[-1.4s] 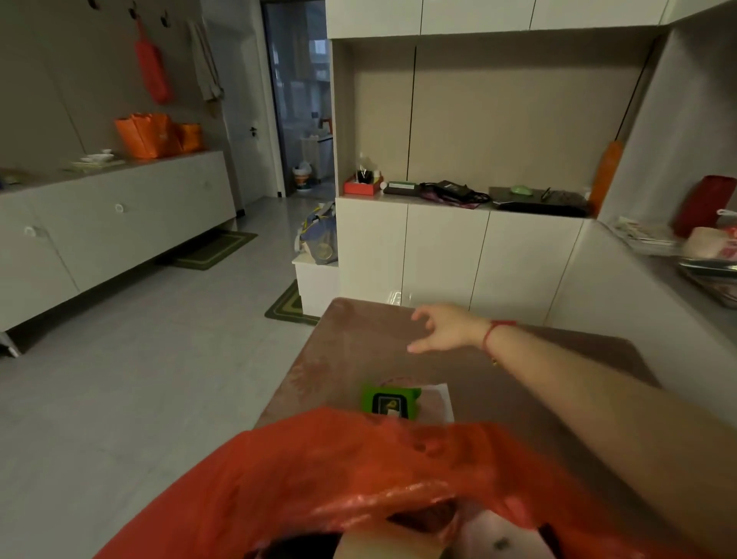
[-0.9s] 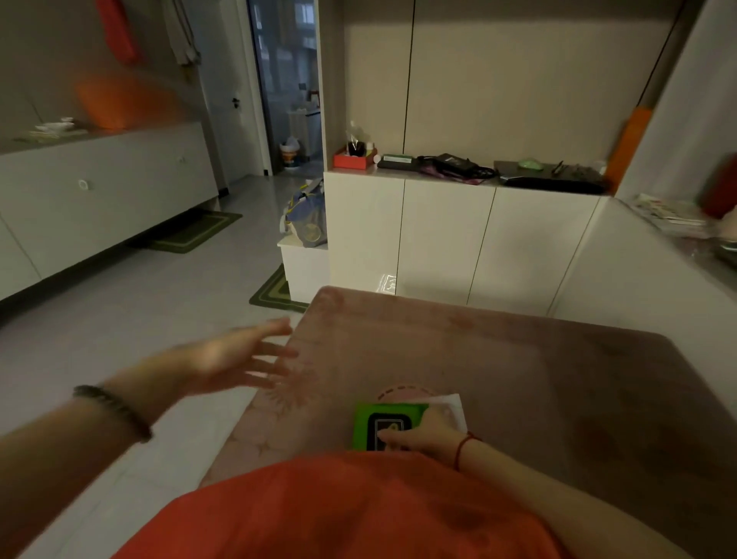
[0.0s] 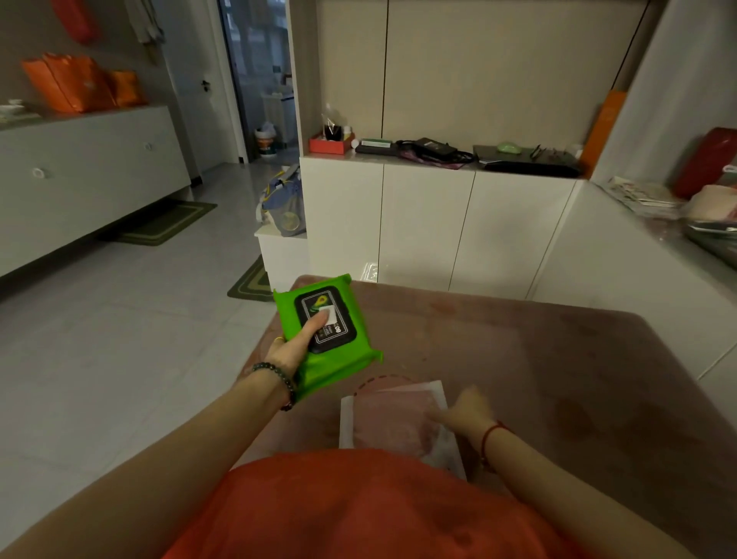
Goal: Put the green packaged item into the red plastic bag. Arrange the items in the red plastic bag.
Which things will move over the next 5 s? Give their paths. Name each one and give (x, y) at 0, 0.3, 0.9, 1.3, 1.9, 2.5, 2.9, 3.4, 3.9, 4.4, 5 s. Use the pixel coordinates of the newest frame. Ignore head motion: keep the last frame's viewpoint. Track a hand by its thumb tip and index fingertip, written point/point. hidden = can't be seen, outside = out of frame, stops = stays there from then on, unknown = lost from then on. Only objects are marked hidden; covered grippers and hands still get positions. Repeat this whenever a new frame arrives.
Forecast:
green wet wipes pack: (327, 334) (322, 336) (318, 297) (364, 298) hidden hidden outside hidden hidden hidden hidden
white pouch with pink round mat: (398, 426) (391, 421) (394, 322) (400, 344) hidden hidden hidden hidden hidden hidden hidden
red plastic bag: (363, 509) (363, 509) (363, 509) (363, 509) outside (356, 543) (372, 555) (376, 530) (379, 543) (386, 552) (403, 547)
left hand: (333, 312)/(325, 324) (324, 316)/(313, 329) (337, 310)/(343, 299) unknown
right hand: (425, 405)/(455, 407) (406, 436)/(416, 428) (408, 296)/(408, 289) (405, 302)/(392, 272) unknown

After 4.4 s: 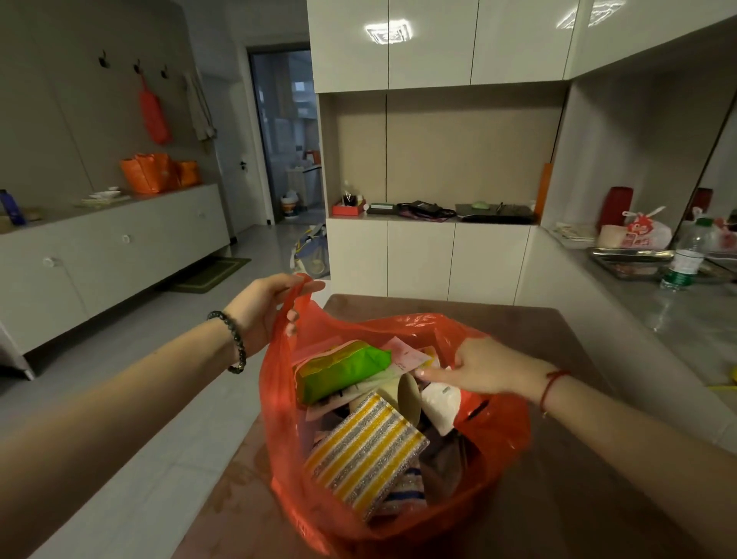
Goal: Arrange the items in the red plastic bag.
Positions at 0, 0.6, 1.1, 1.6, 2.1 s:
red plastic bag: (389, 426) (399, 427) (393, 399) (453, 370) (457, 380)
left hand: (307, 280)/(319, 284) (310, 287)/(320, 293) (307, 184)/(327, 211) (373, 175)/(386, 202) (382, 216)/(391, 242)
right hand: (414, 372)/(464, 389) (482, 363)/(479, 369) (496, 204)/(472, 196) (547, 185)/(540, 184) (540, 226)/(536, 228)

